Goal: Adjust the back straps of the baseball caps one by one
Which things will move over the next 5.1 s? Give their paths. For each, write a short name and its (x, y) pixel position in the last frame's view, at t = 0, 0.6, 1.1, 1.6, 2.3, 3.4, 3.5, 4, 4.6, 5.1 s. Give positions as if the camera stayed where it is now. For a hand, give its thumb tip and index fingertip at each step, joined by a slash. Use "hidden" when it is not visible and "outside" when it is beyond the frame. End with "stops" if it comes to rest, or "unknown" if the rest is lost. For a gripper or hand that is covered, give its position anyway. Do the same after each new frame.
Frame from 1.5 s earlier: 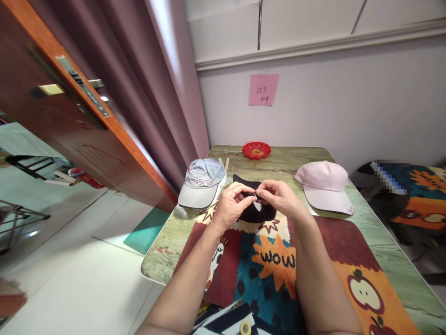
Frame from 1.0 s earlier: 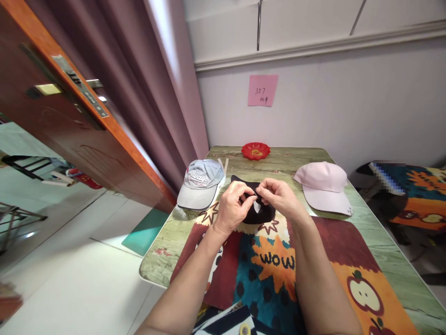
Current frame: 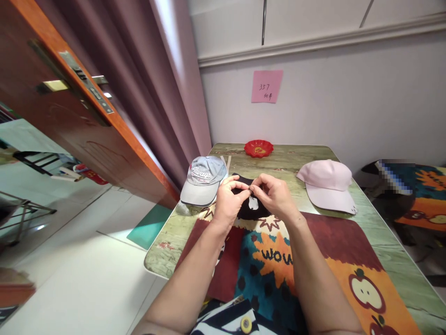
right hand: (253, 188)/(255, 193) (246, 193)/(241, 187) (246, 195)/(244, 189) (247, 195)/(246, 190) (249, 195)/(247, 185) (252, 189)/(256, 196) (255, 191)/(257, 196) (266, 194)/(266, 191) (260, 196)/(259, 194) (259, 193)/(258, 193)

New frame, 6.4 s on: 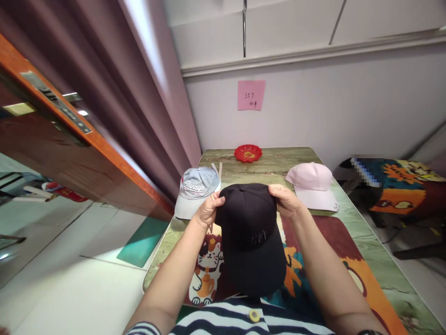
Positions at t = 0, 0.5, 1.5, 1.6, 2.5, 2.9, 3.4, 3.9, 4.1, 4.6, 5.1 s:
black baseball cap: (251, 234) (254, 233) (325, 182) (323, 182) (310, 184) stops
left hand: (227, 200)/(231, 197) (231, 194)/(235, 194) (292, 169)/(289, 169) (289, 171)/(286, 171) (248, 217)/(252, 212) (248, 217)/(252, 214) (249, 221)/(253, 216) (204, 185)/(203, 182) (192, 180)/(189, 177) (190, 179)/(190, 179) (189, 178)/(190, 179)
right hand: (265, 188)/(261, 192) (269, 203)/(265, 197) unknown

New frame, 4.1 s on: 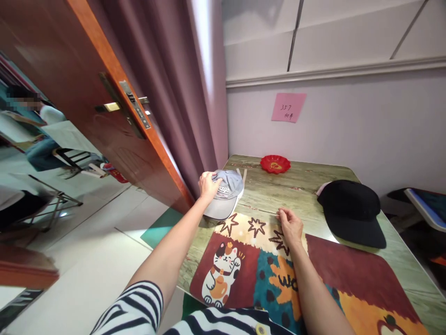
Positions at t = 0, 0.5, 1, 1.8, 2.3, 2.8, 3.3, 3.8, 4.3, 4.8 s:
gray baseball cap with 'Always' lettering: (223, 194) (223, 193) (223, 193) (242, 186) (286, 216) (283, 223) (276, 217) (272, 231) (271, 230) (268, 230)
left hand: (220, 179)/(218, 176) (218, 178)/(218, 178) (217, 177)/(218, 177) (239, 171)/(240, 173) (257, 181)/(262, 182) (272, 194)/(274, 197) (264, 205)/(269, 205) (266, 216)/(275, 214) (273, 205)/(271, 201) (270, 213)/(263, 206)
right hand: (280, 210)/(279, 210) (280, 209)/(279, 210) (280, 210)/(279, 210) (281, 201)/(270, 199) (297, 205)/(295, 204) (308, 197)/(293, 194) (293, 227)/(285, 217) (274, 223)/(270, 224) (277, 211)/(277, 219) (276, 209)/(273, 217)

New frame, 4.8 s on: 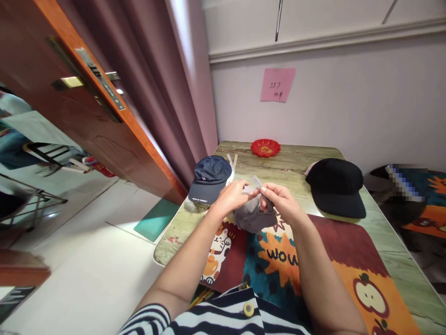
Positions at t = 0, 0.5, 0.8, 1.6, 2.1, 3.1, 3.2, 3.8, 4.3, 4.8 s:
right hand: (260, 187)/(258, 196) (271, 182)/(266, 190) (258, 192)/(262, 198) (258, 192)/(260, 197) (258, 193)/(262, 199) (263, 186)/(267, 200) (264, 185)/(267, 199) (262, 189)/(265, 202) (260, 189)/(259, 187) (252, 198)/(250, 186)

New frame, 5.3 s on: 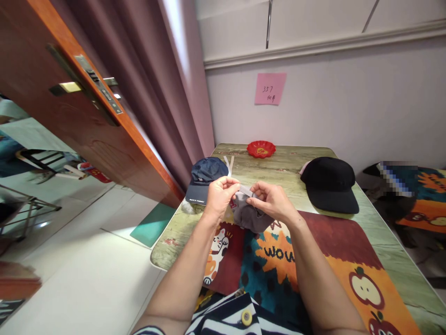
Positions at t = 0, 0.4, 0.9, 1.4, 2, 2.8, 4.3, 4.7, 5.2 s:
left hand: (243, 185)/(239, 185) (247, 190)/(248, 189) (255, 194)/(251, 195) (252, 195)/(248, 199) (252, 193)/(248, 196) (257, 195)/(252, 197) (252, 189)/(249, 196) (249, 184)/(246, 188) (253, 190)/(248, 197)
right hand: (249, 201)/(252, 197) (255, 201)/(248, 194) (256, 189)/(253, 192) (256, 188)/(261, 195) (260, 184)/(261, 185) (258, 190)/(261, 196) (251, 191)/(254, 192) (249, 196)/(250, 188) (249, 195)/(249, 189)

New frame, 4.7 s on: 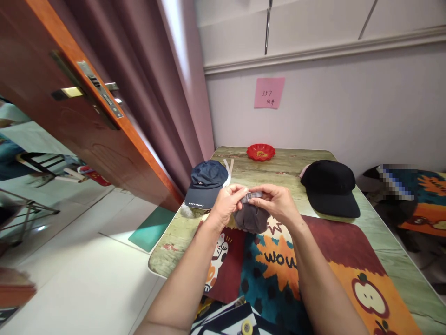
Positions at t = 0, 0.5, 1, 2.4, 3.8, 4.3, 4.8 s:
gray baseball cap with 'Always' lettering: (251, 213) (251, 214) (251, 215) (251, 212) (249, 201) (249, 201) (255, 203)
left hand: (249, 189)/(246, 192) (253, 194)/(248, 202) (239, 194)/(236, 198) (249, 190)/(242, 194) (239, 210)/(237, 203) (240, 198)/(236, 202) (239, 197)/(242, 193)
right hand: (249, 201)/(250, 193) (249, 200)/(249, 193) (249, 201)/(249, 195) (252, 198)/(252, 195) (264, 215)/(260, 204) (264, 195)/(271, 205) (272, 203)/(272, 194)

